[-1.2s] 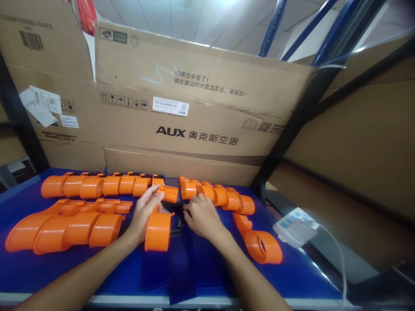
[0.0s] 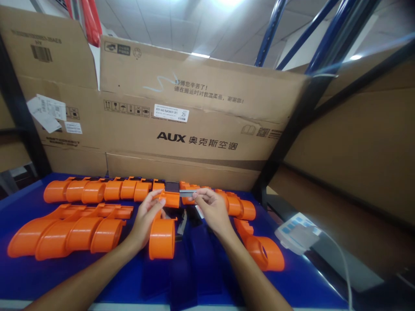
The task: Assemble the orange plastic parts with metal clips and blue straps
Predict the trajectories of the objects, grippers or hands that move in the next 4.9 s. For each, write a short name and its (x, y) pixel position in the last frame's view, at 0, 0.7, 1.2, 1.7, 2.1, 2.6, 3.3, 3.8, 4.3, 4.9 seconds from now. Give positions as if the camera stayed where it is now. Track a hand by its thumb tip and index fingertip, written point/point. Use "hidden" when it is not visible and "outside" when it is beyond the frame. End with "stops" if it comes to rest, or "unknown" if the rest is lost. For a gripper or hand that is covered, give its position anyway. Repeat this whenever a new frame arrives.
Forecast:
orange plastic tape dispenser body: (163, 228) (164, 229) (168, 235) (156, 221) (156, 222) (158, 225) (170, 232) (172, 237) (166, 238) (164, 239)
thin silver metal blade: (187, 194) (185, 194) (177, 197) (164, 186) (164, 188) (168, 189) hidden hidden hidden hidden
shiny dark metal clip: hidden hidden hidden hidden hidden hidden (187, 191) (174, 199) (171, 200) (170, 201)
left hand: (165, 198)/(163, 190) (165, 199)/(164, 191) (169, 205)/(167, 196) (157, 193)/(156, 187) (157, 193)/(156, 188) (160, 195)/(158, 187) (170, 203)/(165, 192) (173, 208)/(168, 194) (170, 210)/(168, 196) (168, 209)/(166, 197)
right hand: (193, 193)/(195, 195) (190, 196)/(191, 197) (185, 203)/(181, 202) (187, 210)/(181, 206) (182, 218)/(183, 221) (183, 217)/(185, 222) (191, 197)/(188, 191) (184, 204)/(178, 198) (196, 197)/(192, 193) (218, 227)/(213, 225)

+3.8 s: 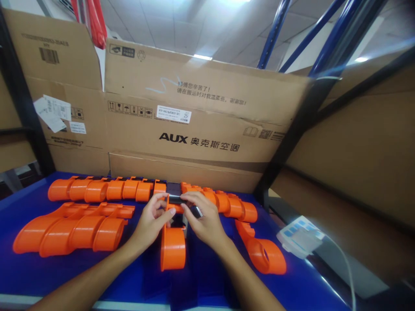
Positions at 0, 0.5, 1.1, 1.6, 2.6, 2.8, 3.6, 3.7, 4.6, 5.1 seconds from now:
orange plastic tape dispenser body: (172, 238) (167, 238) (165, 239) (163, 238) (166, 238) (167, 237) (167, 237) (168, 237) (167, 250) (164, 251)
small blue plastic cover: hidden hidden hidden hidden (192, 200) (186, 202) (182, 205) (182, 205) (175, 203) (174, 209)
left hand: (175, 209)/(169, 195) (171, 211)/(170, 197) (169, 209)/(167, 197) (169, 207)/(167, 196) (172, 207)/(169, 197) (171, 206)/(168, 197) (172, 206)/(169, 197) (171, 205)/(169, 197) (177, 212)/(176, 193) (175, 212)/(178, 199)
right hand: (185, 204)/(180, 199) (197, 197)/(194, 194) (219, 229)/(214, 226) (216, 237)/(218, 232) (188, 201)/(187, 209) (188, 206)/(181, 197) (181, 211)/(186, 216) (181, 211)/(186, 217) (188, 203)/(184, 193) (179, 211)/(185, 208)

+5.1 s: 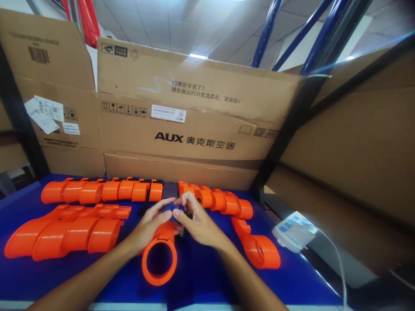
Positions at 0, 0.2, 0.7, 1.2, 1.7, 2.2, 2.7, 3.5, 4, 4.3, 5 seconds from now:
orange plastic tape dispenser body: (161, 251) (161, 251) (159, 240) (157, 242) (157, 238) (158, 238) (165, 231) (176, 219) (163, 207) (161, 206) (161, 203)
small blue plastic cover: (171, 208) (171, 210) (161, 202) (160, 202) (158, 199) (159, 200) (159, 198) (160, 203) hidden hidden hidden
flat blue strap: hidden hidden hidden hidden (183, 222) (183, 224) (177, 202) (179, 201) (181, 208) (180, 210) (178, 207)
left hand: (172, 211)/(175, 198) (171, 209)/(174, 199) (161, 199)/(168, 198) (160, 200)/(168, 198) (158, 197)/(165, 198) (159, 198)/(165, 193) (161, 200)/(164, 192) (164, 205)/(158, 189) (163, 209)/(159, 187) (168, 207)/(159, 192) (161, 206)/(155, 187)
right hand: (175, 210)/(181, 207) (179, 207)/(179, 207) (179, 240)/(187, 240) (189, 212)/(193, 218) (181, 204)/(184, 209) (178, 205)/(184, 213) (183, 202)/(182, 195) (181, 206)/(180, 194) (176, 221)/(179, 194) (175, 222)/(176, 195) (174, 219)/(178, 193)

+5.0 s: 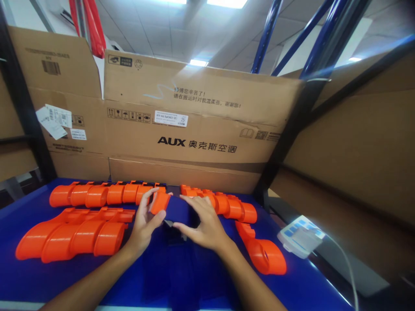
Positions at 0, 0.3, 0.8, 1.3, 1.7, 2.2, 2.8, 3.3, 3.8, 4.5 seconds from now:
orange plastic tape dispenser body: (165, 206) (184, 214) (170, 215) (130, 236) (136, 237) (140, 241) stops
orange plastic tape dispenser body: (111, 235) (111, 235) (111, 235) (112, 236) (113, 237) (114, 238) (119, 221) (182, 230) (160, 216) (160, 216)
flat blue strap: (181, 211) (192, 186) (182, 193) hidden hidden hidden hidden hidden hidden hidden
left hand: (164, 210)/(158, 190) (183, 256)/(175, 201) (166, 231)/(169, 205) (117, 252)/(135, 227) (120, 254)/(141, 230) (120, 262)/(137, 227) (110, 240)/(124, 218) (169, 238)/(185, 203) (167, 187)/(170, 184) (159, 184)/(160, 183)
right hand: (177, 222)/(181, 197) (199, 199)/(191, 211) (195, 202)/(186, 220) (203, 198)/(183, 211) (202, 199)/(183, 211) (201, 199)/(182, 211) (191, 202)/(182, 212) (197, 193)/(193, 199) (186, 199)/(180, 201) (177, 233)/(173, 233)

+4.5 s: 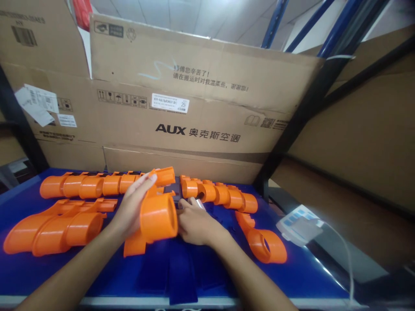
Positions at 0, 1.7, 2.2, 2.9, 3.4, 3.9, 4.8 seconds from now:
orange plastic tape dispenser body: (159, 208) (145, 209) (162, 212) (160, 222) (162, 224) (160, 223) (164, 233)
thin silver metal blade: hidden hidden hidden (188, 187) (186, 188) (182, 185) (177, 190)
left hand: (157, 175)/(159, 173) (130, 190)/(138, 186) (156, 181)/(158, 184) (162, 190)/(162, 187) (165, 191)/(165, 187) (163, 189)/(164, 187) (171, 199)/(173, 189)
right hand: (177, 222)/(173, 222) (181, 212)/(177, 216) (181, 207)/(176, 206) (192, 187)/(192, 183) (189, 190)/(189, 186) (190, 188)/(188, 189) (186, 194)/(185, 193)

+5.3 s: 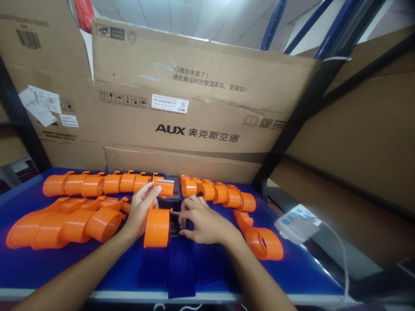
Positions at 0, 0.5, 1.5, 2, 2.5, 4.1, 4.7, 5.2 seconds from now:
orange plastic tape dispenser body: (158, 218) (161, 222) (172, 232) (171, 234) (162, 231) stops
small blue plastic cover: hidden hidden hidden hidden hidden hidden (200, 197) (190, 198)
left hand: (161, 185)/(160, 184) (165, 189)/(163, 186) (175, 202)/(171, 189) (174, 204)/(172, 192) (168, 201)/(167, 192) (171, 199)/(168, 191) stops
right hand: (183, 232)/(183, 224) (183, 228)/(183, 221) (183, 198)/(180, 189) (181, 201)/(176, 193) (205, 202)/(206, 205) unknown

